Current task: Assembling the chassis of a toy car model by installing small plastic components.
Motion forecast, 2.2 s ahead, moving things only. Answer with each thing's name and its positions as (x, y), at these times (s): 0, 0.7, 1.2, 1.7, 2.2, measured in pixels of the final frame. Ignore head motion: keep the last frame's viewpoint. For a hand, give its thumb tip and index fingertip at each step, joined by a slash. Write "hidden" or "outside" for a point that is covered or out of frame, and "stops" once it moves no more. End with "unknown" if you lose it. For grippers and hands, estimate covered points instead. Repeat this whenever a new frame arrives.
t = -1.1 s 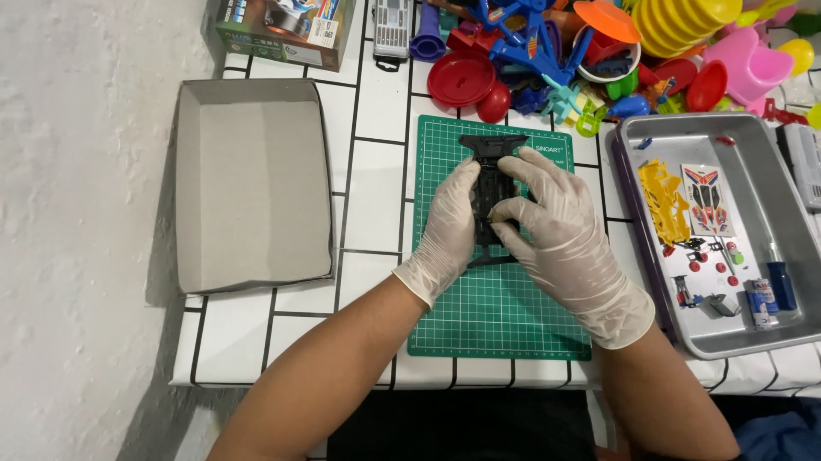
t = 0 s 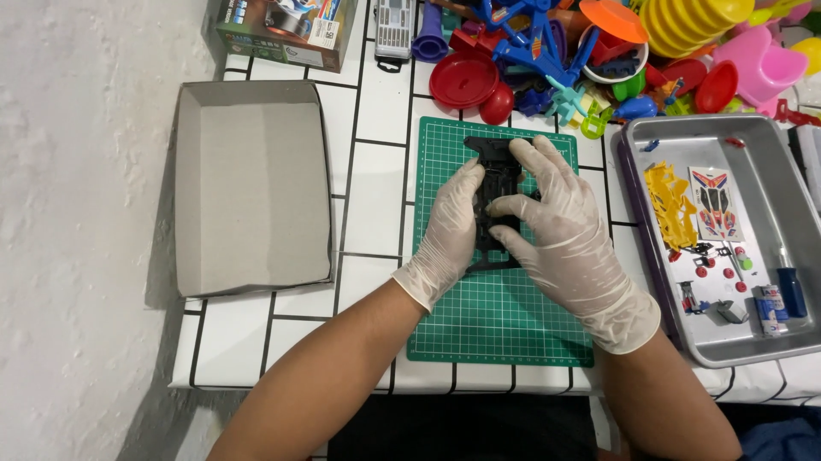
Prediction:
left hand: (476, 168)/(486, 151) (482, 164)/(506, 154) (476, 163)/(499, 152) (473, 158)/(502, 159) (499, 171)/(521, 168)
right hand: (496, 229)/(495, 211) (497, 228)/(501, 210) (495, 217)/(496, 205) (566, 188)/(540, 167) (525, 191)/(528, 161)

